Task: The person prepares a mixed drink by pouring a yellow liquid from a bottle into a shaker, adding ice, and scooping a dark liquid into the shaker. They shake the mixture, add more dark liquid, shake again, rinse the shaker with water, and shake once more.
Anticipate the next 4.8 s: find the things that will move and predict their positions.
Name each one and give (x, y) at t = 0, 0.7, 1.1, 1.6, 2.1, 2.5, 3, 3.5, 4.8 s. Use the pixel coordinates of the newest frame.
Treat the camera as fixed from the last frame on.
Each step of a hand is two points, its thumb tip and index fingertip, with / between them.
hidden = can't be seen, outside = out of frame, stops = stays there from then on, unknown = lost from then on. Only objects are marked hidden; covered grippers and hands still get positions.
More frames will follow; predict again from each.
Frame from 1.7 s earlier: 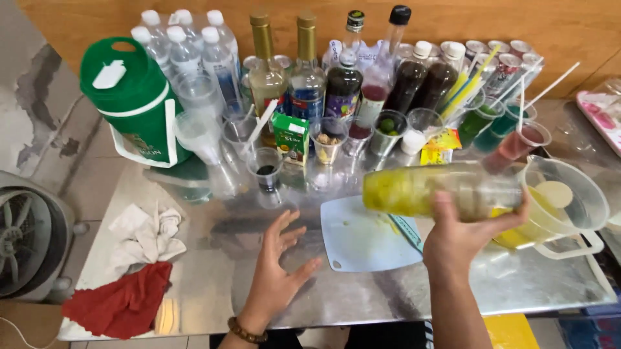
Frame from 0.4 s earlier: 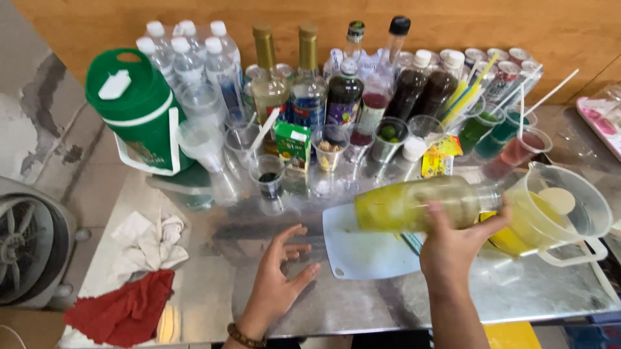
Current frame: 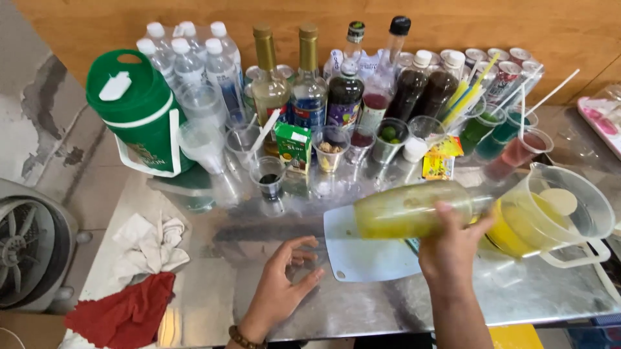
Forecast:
clear shaker body: (401, 213) (395, 218) (366, 234) (366, 235) (377, 226) (358, 241) (425, 187) (377, 241) (298, 229)
clear shaker strainer lid: (458, 207) (451, 208) (422, 212) (417, 214) (442, 215) (410, 214) (476, 196) (418, 208) (300, 211)
small clear shaker cap: (482, 205) (478, 204) (447, 204) (440, 207) (472, 209) (432, 204) (502, 203) (434, 195) hidden
left hand: (322, 269)/(315, 240) (325, 268)/(314, 235) (354, 266)/(352, 227) (357, 292)/(347, 275) (315, 251)/(299, 226) (292, 248)/(280, 228) (293, 250)/(283, 230) (307, 254)/(301, 236) (324, 257)/(300, 193)
right hand: (437, 203)/(483, 198) (427, 209)/(485, 196) (407, 220)/(449, 197) (410, 218)/(439, 200) (400, 233)/(482, 209) (400, 226)/(439, 204) (476, 188)/(502, 199) (415, 211)/(431, 192) (281, 220)/(285, 207)

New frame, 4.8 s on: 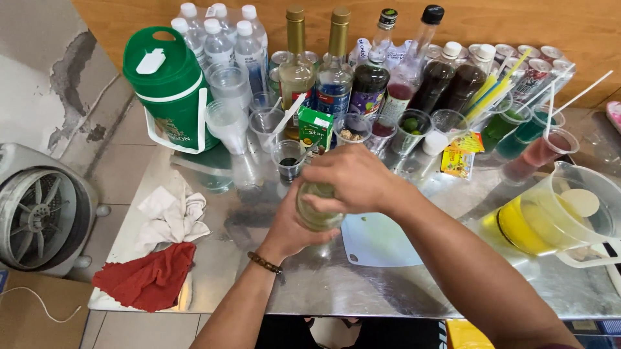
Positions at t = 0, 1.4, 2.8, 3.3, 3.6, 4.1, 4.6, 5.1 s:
clear shaker body: (318, 208) (322, 221) (334, 217) (317, 221) (316, 222) (310, 206) stops
clear shaker strainer lid: (321, 192) (337, 195) (387, 141) (397, 169) (393, 178) (381, 172) stops
left hand: (342, 238)/(321, 176) (338, 250)/(326, 193) (344, 254)/(338, 191) (337, 240)/(315, 188) (335, 241)/(311, 190) (318, 236)/(287, 173) (303, 166)/(276, 142) (293, 187)/(273, 137)
right hand: (305, 197)/(308, 186) (307, 241)/(317, 187) (371, 189)/(381, 136) (383, 195)/(410, 171) (379, 209)/(405, 182) (377, 207)/(407, 176) (398, 209)/(417, 188) (345, 188)/(370, 145)

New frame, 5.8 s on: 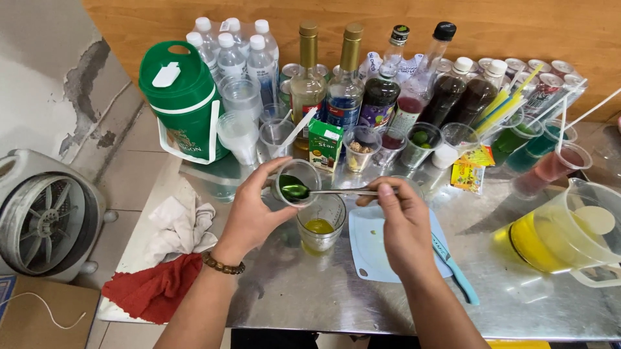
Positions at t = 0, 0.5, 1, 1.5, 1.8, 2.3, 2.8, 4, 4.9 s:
clear shaker strainer lid: (402, 194) (402, 194) (402, 194) (402, 194) (402, 194) (402, 194) (402, 194) (324, 206) (321, 204)
small plastic cup of dark green syrup: (296, 184) (288, 183) (304, 184) (300, 179) (290, 178) (297, 177) (281, 162) (289, 170) (289, 170)
metal spoon: (335, 192) (369, 200) (346, 190) (347, 187) (366, 201) (342, 187) (271, 170) hidden hidden
left hand: (303, 207)/(290, 154) (297, 204)/(284, 160) (309, 205)/(298, 159) (307, 201)/(297, 155) (300, 198)/(285, 157) (305, 199)/(288, 150) (293, 173)/(266, 148) (348, 242)/(310, 190) (344, 239)/(308, 189)
right hand: (384, 186)/(369, 187) (421, 196)/(407, 196) (382, 205)/(369, 196) (395, 193)/(381, 190) (428, 199)/(409, 197) (383, 202)/(369, 186) (404, 210)/(444, 181) (312, 224)/(310, 177) (308, 209)/(315, 183)

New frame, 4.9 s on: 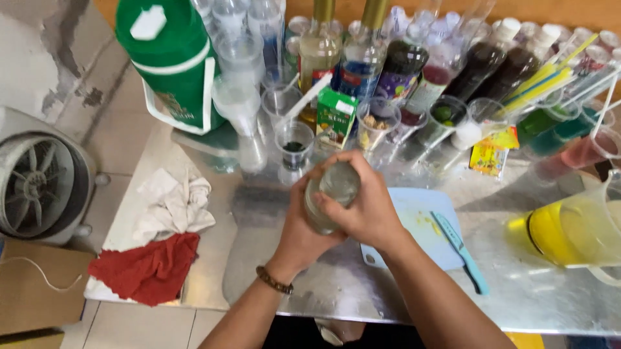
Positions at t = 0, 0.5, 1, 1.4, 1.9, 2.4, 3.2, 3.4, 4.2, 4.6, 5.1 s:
clear shaker body: (327, 208) (326, 214) (328, 223) (328, 223) (328, 223) (328, 223) (332, 219) (335, 222) (337, 236) (340, 219) (351, 250)
clear shaker strainer lid: (333, 192) (334, 200) (337, 200) (337, 200) (337, 200) (337, 200) (339, 195) (342, 197) (344, 201) (348, 209) (359, 209)
small clear shaker cap: (341, 181) (341, 182) (342, 186) (342, 186) (342, 186) (342, 186) (346, 179) (350, 180) (349, 179) (355, 188) (365, 179)
red cloth: (148, 269) (148, 269) (148, 269) (148, 269) (166, 265) (245, 235) (323, 155) (320, 164) (260, 233) (237, 251) (237, 251)
left hand: (354, 227)/(315, 169) (352, 235)/(314, 180) (290, 234)/(299, 207) (206, 211)/(183, 182) (160, 256)/(117, 215) (235, 261)/(206, 239) (315, 168)/(334, 158) (309, 181)/(317, 169) (283, 246)/(236, 199) (359, 232)/(324, 184) (368, 271)/(362, 205)
right hand: (316, 195)/(325, 165) (311, 202)/(352, 139) (338, 230)/(397, 176) (358, 291)/(391, 257) (353, 287)/(366, 257) (354, 253)/(401, 220) (334, 195)/(344, 165) (339, 196)/(345, 168) (329, 199)/(334, 169) (308, 228)/(386, 147) (335, 243)/(358, 151)

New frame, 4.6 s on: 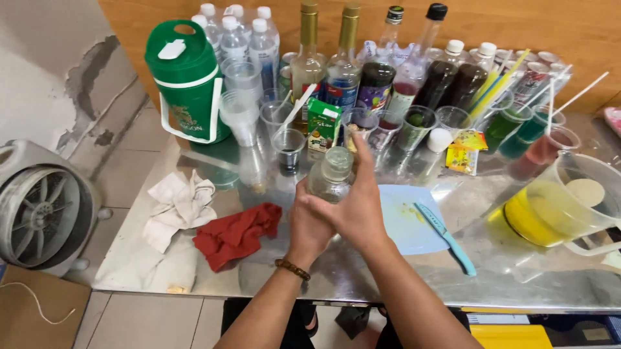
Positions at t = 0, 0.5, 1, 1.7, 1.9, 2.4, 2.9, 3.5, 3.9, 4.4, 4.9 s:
clear shaker body: (327, 194) (336, 211) (355, 213) (412, 234) (421, 229) (422, 211) (425, 208) (424, 202) (421, 202) (433, 215) (422, 199)
clear shaker strainer lid: (332, 177) (341, 174) (362, 167) (440, 177) (446, 175) (446, 158) (448, 159) (448, 158) (442, 164) (446, 173) (441, 164)
small clear shaker cap: (338, 162) (345, 152) (367, 139) (451, 148) (459, 146) (456, 130) (459, 131) (457, 135) (462, 136) (477, 126) (479, 129)
left hand: (348, 215)/(315, 177) (355, 239)/(346, 183) (372, 242)/(376, 186) (409, 253)/(436, 202) (418, 252)/(444, 200) (429, 237)/(439, 182) (430, 237)/(441, 177) (440, 232)/(421, 160) (437, 233)/(418, 162) (457, 243)/(437, 169) (445, 238)/(414, 162)
right hand: (299, 197)/(359, 123) (322, 204)/(336, 127) (368, 205)/(371, 117) (450, 227)/(414, 141) (455, 221)/(429, 136) (441, 193)/(443, 114) (456, 176)/(443, 109) (424, 173)/(456, 104) (453, 134)/(449, 109) (504, 116)/(481, 94) (491, 118)/(477, 97)

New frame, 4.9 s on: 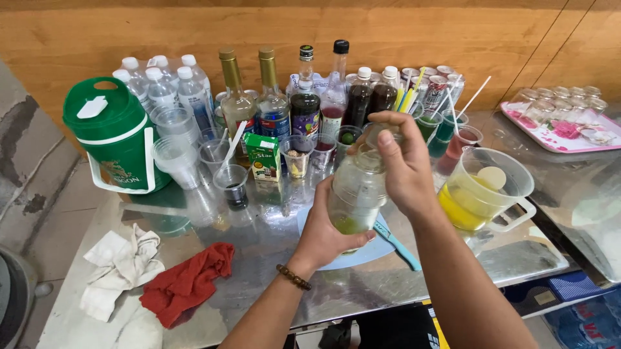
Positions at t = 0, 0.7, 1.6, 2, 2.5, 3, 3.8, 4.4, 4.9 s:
clear shaker body: (354, 208) (343, 208) (270, 251) (274, 251) (267, 239) (253, 235) stops
clear shaker strainer lid: (363, 174) (350, 178) (255, 231) (253, 230) (324, 191) (358, 217) (401, 256) (475, 334) (438, 337)
small clear shaker cap: (381, 142) (363, 155) (259, 216) (257, 217) (343, 166) (389, 199) hidden hidden outside
left hand: (377, 241)/(342, 177) (363, 240)/(323, 180) (291, 261)/(243, 210) (292, 259)/(234, 207) (286, 251)/(226, 209) (362, 268)/(354, 229) (424, 324)/(425, 282) (425, 327)/(436, 310) outside/(442, 312)
right hand: (384, 132)/(372, 116) (356, 151)/(352, 135) (241, 234)/(237, 202) (238, 234)/(234, 203) (333, 162)/(332, 152) (387, 194)/(379, 186) (434, 236)/(421, 234) (524, 337)/(501, 318) outside

